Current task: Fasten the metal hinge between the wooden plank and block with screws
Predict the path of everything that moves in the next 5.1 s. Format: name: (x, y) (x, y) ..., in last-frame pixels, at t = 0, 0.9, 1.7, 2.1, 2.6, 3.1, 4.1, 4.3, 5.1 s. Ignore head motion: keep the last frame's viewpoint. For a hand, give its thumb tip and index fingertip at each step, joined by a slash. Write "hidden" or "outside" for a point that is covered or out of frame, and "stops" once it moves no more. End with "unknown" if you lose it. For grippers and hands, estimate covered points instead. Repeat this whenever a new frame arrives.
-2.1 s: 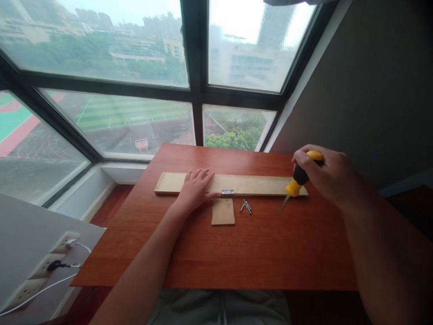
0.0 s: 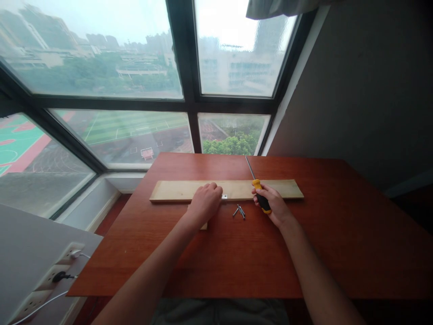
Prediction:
long wooden plank: (227, 190) (227, 190) (227, 190) (227, 190) (227, 190) (229, 191) (174, 178) stops
small square wooden block: (203, 225) (203, 225) (203, 225) (203, 225) (203, 225) (203, 225) (203, 225) (203, 225) (160, 202)
metal hinge: (223, 197) (224, 209) (225, 212) (223, 214) stops
left hand: (217, 196)/(219, 198) (217, 209)/(219, 209) (219, 208)/(220, 213) (216, 210)/(219, 214) (218, 206)/(220, 209) (228, 199)/(228, 185) (182, 182)/(180, 172) (196, 196)/(195, 182) (189, 206)/(195, 196)

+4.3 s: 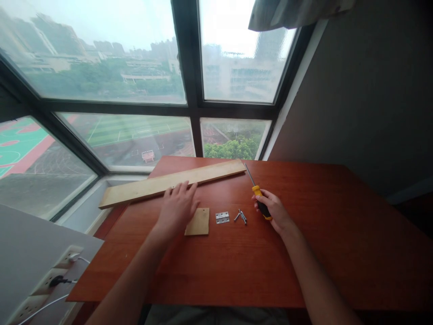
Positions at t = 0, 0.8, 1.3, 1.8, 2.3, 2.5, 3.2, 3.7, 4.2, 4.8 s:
small square wooden block: (198, 222) (163, 204) stops
metal hinge: (223, 218) (223, 218) (218, 217) hidden hidden hidden (180, 200) stops
yellow and black screwdriver: (258, 192) (255, 194) (255, 193) (255, 193) (253, 194) (246, 195) (198, 187) stops
left hand: (197, 199)/(196, 185) (190, 209)/(196, 199) (253, 221)/(249, 217) (229, 206)/(224, 208) (201, 194)/(199, 185) (207, 197)/(204, 196) (210, 226)/(210, 227) (214, 227)/(214, 226) (239, 207)/(241, 207) (237, 208)/(239, 208)
right hand: (255, 195)/(254, 194) (252, 196)/(251, 194) (252, 197)/(251, 194) (252, 196)/(251, 193) (251, 197)/(249, 195) (247, 199)/(243, 194) (200, 194)/(197, 184) (208, 195)/(208, 184) (238, 191)/(235, 192) (237, 194)/(233, 195)

